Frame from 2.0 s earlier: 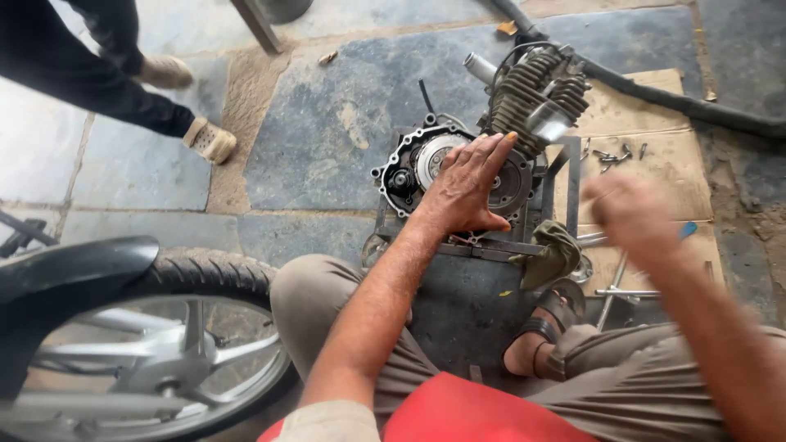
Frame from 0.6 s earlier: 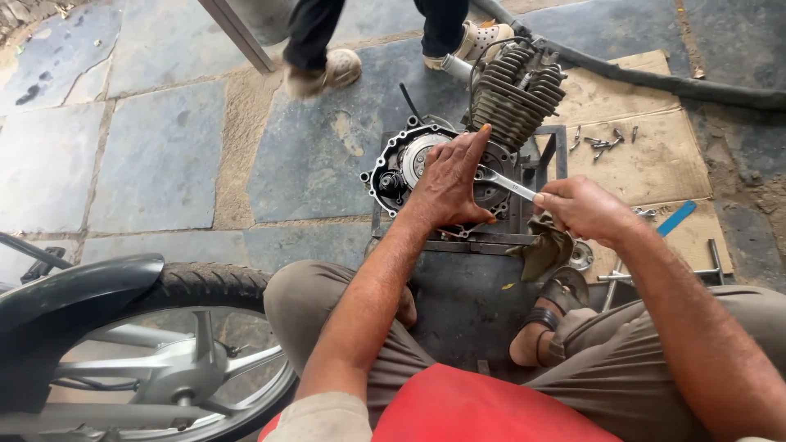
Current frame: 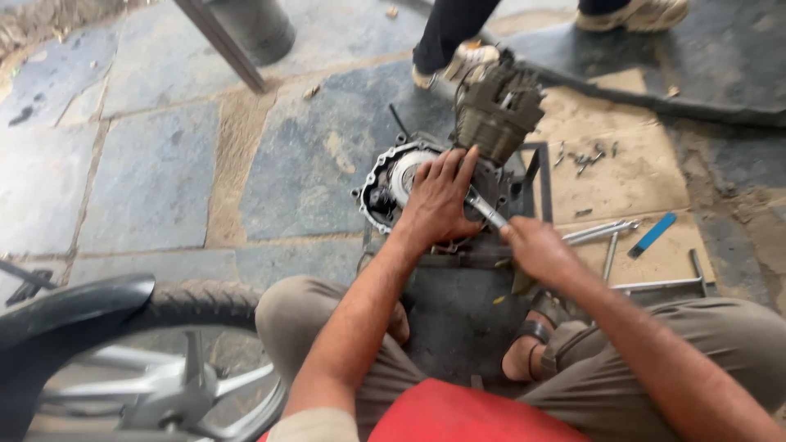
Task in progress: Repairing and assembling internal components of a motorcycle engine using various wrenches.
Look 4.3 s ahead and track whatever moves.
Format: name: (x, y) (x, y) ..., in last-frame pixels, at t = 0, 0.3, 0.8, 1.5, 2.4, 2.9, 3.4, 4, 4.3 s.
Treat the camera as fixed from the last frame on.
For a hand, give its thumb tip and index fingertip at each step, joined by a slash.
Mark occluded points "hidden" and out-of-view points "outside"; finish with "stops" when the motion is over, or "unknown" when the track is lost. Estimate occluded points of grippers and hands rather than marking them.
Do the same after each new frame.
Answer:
double-ended silver ring wrench: (518, 241) (523, 236) (536, 226) (564, 191) (483, 278) (565, 180) (593, 192) (567, 204) (558, 212)
left hand: (480, 229)/(473, 149) (484, 219)/(477, 146) (474, 222)/(484, 157) (489, 245)/(499, 161) (471, 247)/(484, 170) (483, 239)/(483, 171) (478, 210)/(473, 195) stops
right hand: (503, 229)/(508, 246) (502, 228)/(516, 231) (531, 217)/(531, 216) (548, 189)/(544, 186) (480, 248)/(473, 265) (540, 180)/(541, 188) (567, 170)/(562, 167) (540, 183)/(534, 186) (530, 188)/(525, 191)

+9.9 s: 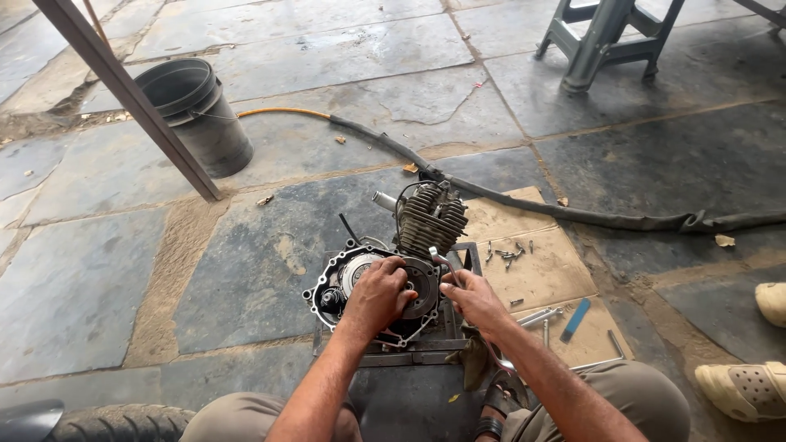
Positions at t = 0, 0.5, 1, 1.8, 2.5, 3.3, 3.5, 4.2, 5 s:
double-ended silver ring wrench: (472, 311) (472, 313) (472, 316) (489, 286) (607, 250) (597, 243) (592, 238) (594, 239) (588, 242)
right hand: (444, 287)/(444, 283) (443, 288)/(442, 285) (444, 288)/(443, 286) (501, 250)/(495, 244) (628, 236)/(619, 232) (600, 223)/(595, 224) (592, 221)/(586, 222) (594, 222)/(591, 225) (590, 226)/(584, 229)

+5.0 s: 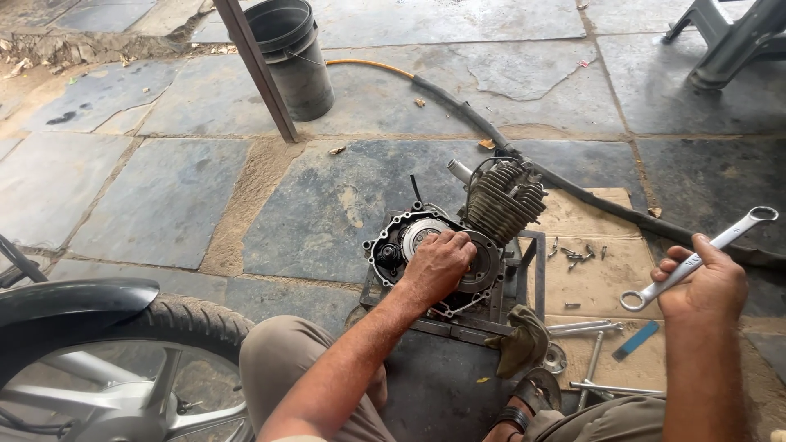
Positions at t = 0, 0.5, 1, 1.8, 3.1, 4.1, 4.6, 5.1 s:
double-ended silver ring wrench: (698, 258) (678, 255) (643, 242) (570, 381) (610, 331) stops
round dark metal rotor: (478, 262) (475, 258) (473, 246) (473, 246) (473, 246) (473, 246) hidden hidden
small steel nut: hidden (481, 261) (439, 226) (428, 204) (500, 242) hidden hidden hidden
left hand: (465, 266)/(468, 248) (485, 276)/(469, 266) (456, 237)/(436, 239) (427, 190)/(431, 198) (499, 250)/(497, 241) (490, 256)/(480, 221) (466, 240)/(455, 233) (499, 234)/(477, 213)
right hand: (707, 240)/(698, 242) (677, 232)/(671, 235) (637, 242)/(634, 238) (572, 380)/(569, 380) (529, 237)/(529, 231) (539, 254)/(546, 247) unknown

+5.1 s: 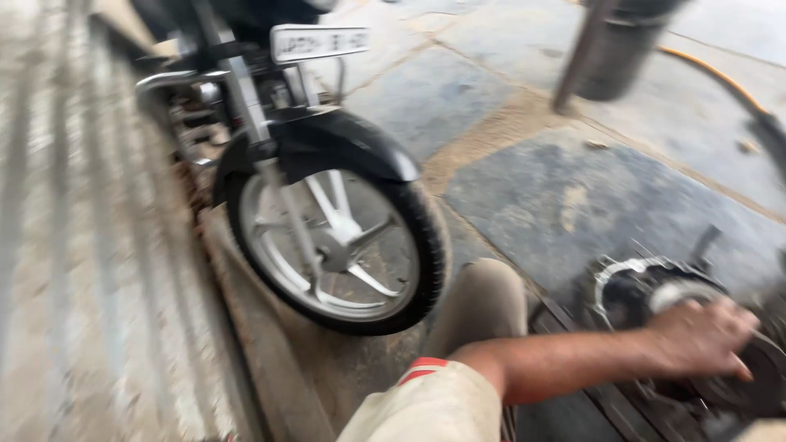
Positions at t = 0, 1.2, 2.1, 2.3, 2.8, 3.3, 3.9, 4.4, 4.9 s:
round dark metal rotor: hidden (762, 357) outside outside (767, 358) (771, 363) outside outside outside
left hand: (750, 369)/(733, 323) (722, 350)/(713, 309) (726, 349)/(708, 314) (727, 342)/(711, 306) (703, 319)/(717, 308) (716, 326)/(724, 314) (721, 359)/(727, 327) (675, 337)/(692, 332) (674, 330)/(693, 330)

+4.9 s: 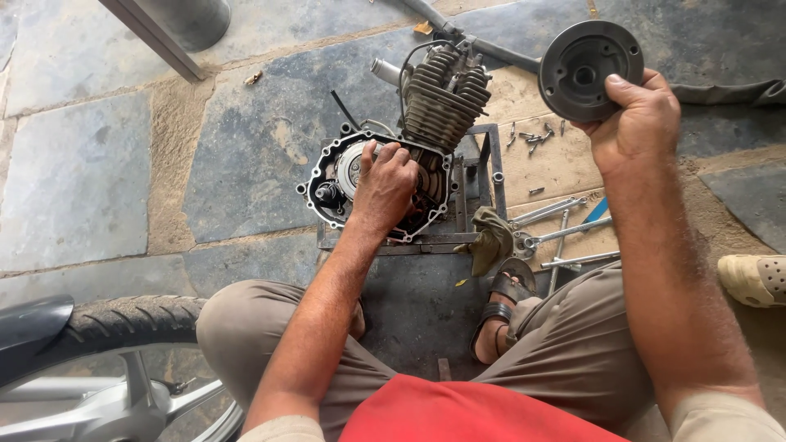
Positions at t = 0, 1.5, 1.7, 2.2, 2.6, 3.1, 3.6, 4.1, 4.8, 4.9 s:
round dark metal rotor: (589, 71) (577, 80) (573, 85) stops
left hand: (405, 182)/(411, 172) (426, 194)/(417, 173) (425, 192)/(418, 173) (422, 185)/(421, 169) (428, 178)/(442, 149) (433, 179)/(457, 153) (433, 181)/(458, 153) (418, 181)/(445, 139) (421, 191)/(432, 151) (420, 192)/(432, 151)
right hand: (619, 75)/(624, 62) (604, 82)/(612, 70) (600, 85)/(607, 72) (601, 82)/(607, 70) (601, 81)/(609, 69) (595, 82)/(602, 71) stops

